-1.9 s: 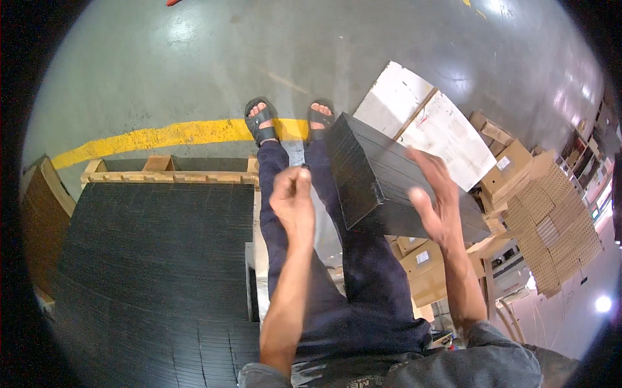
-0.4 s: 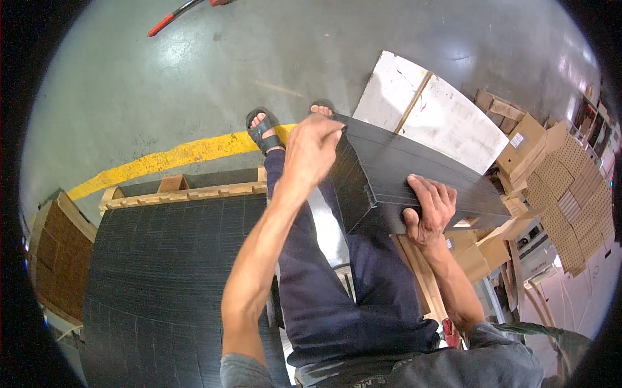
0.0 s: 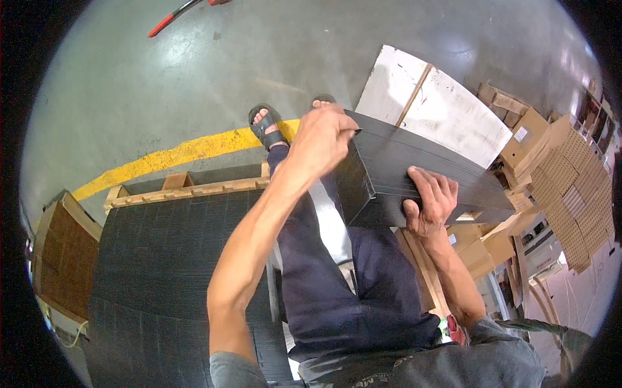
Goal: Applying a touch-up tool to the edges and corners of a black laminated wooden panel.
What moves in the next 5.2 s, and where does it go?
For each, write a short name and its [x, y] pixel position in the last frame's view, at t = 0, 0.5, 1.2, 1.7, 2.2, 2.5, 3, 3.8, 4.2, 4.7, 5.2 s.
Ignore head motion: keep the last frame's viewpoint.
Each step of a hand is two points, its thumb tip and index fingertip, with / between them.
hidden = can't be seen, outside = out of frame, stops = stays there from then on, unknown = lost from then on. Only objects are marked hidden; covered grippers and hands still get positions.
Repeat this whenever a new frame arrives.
small black touch-up stick: [356, 131] [351, 130] [307, 152] [327, 123] [320, 138] [327, 126] [325, 136] [330, 128] [319, 130] [325, 132] [331, 147]
left hand: [355, 134]/[357, 128] [348, 128]/[350, 123] [310, 157]/[306, 151] [327, 130]/[326, 123] [322, 143]/[320, 136] [328, 128]/[325, 122] [325, 137]/[323, 130] [328, 132]/[328, 124] [322, 130]/[322, 125] [330, 135]/[327, 132] [330, 150]/[328, 146]
right hand: [404, 197]/[415, 169] [402, 195]/[413, 167] [410, 191]/[414, 168] [421, 188]/[425, 163] [428, 186]/[434, 160] [441, 182]/[448, 159] [453, 177]/[463, 152] [465, 172]/[472, 152] [467, 174]/[482, 149] [467, 176]/[482, 148] [452, 183]/[465, 161]

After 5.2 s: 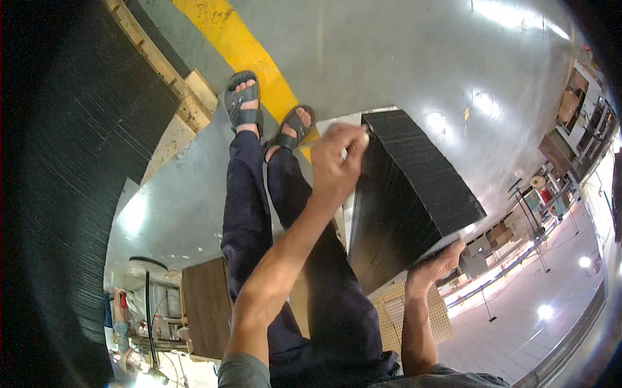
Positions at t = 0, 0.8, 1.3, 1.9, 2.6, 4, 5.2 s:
small black touch-up stick: [366, 131] [354, 105] [409, 175] hidden hidden [413, 166] [438, 213]
left hand: [363, 132]/[362, 127] [358, 109]/[354, 102] [409, 169]/[407, 161] [437, 205]/[435, 200] [380, 145]/[376, 135] [416, 186]/[411, 176] [432, 218]/[430, 206]
right hand: [450, 246]/[448, 235] [454, 244]/[442, 232] [454, 245]/[448, 229] [457, 242]/[444, 229] [454, 241]/[440, 233] [458, 238]/[447, 226] [461, 238]/[442, 233]

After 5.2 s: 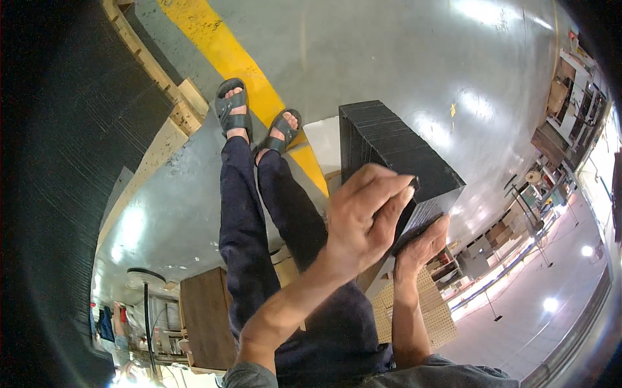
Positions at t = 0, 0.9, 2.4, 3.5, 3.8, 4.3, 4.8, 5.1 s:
small black touch-up stick: [414, 183] [346, 101] [340, 107] [331, 97] [356, 129] [414, 217] [308, 85] [362, 131]
left hand: [409, 188]/[405, 177] [343, 104]/[340, 102] [338, 108]/[336, 106] [332, 103]/[328, 102] [386, 187]/[388, 177] [406, 209]/[411, 194] [319, 91]/[314, 92] [363, 139]/[356, 136]
right hand: [448, 218]/[429, 217] [440, 227]/[434, 217] [444, 229]/[432, 210] [434, 226]/[425, 213] [441, 224]/[424, 210] [438, 222]/[423, 207] stops

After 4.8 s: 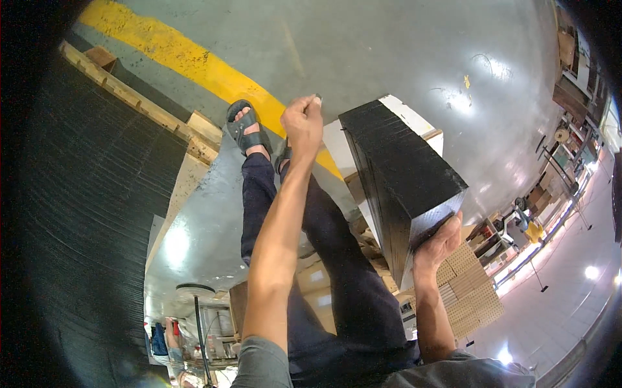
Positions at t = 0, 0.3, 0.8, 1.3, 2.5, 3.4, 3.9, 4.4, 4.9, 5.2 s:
small black touch-up stick: [318, 98] [371, 141] [341, 104] hidden [395, 98] [376, 104] hidden hidden hidden hidden
left hand: [329, 103]/[326, 103] [373, 149]/[366, 147] [347, 106]/[343, 104] [432, 152]/[431, 147] [396, 103]/[390, 100] [374, 100]/[374, 99] [348, 77]/[341, 79] [296, 131]/[291, 136] [285, 134]/[284, 138] [303, 134]/[303, 137]
right hand: [459, 219]/[446, 210] [456, 218]/[446, 209] [455, 215]/[443, 200] [446, 213]/[440, 199] [440, 216]/[437, 197] [438, 224]/[426, 202] [418, 224]/[424, 199] [396, 105]/[384, 101] [346, 104]/[339, 103] [362, 101]/[352, 100]

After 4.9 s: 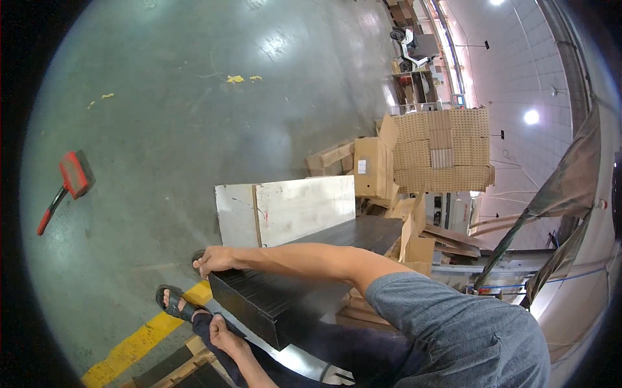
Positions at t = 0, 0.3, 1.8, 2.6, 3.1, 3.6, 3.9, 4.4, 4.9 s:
small black touch-up stick: hidden hidden [216, 312] [242, 289] [199, 260] [203, 259] [219, 265] [207, 252] [208, 253]
left hand: [218, 316]/[221, 317] [221, 310]/[224, 309] [218, 319]/[214, 315] [248, 295]/[243, 290] [201, 264]/[200, 260] [203, 262]/[201, 256] [215, 270]/[212, 264] [206, 256]/[205, 254] [208, 259]/[207, 256]
right hand: [206, 276]/[205, 274] [206, 269]/[204, 272] [287, 267]/[275, 252] [305, 294]/[295, 273] [308, 295]/[296, 274] [309, 296]/[296, 274] [312, 295]/[299, 271] [311, 296]/[300, 273] [315, 294]/[305, 273]

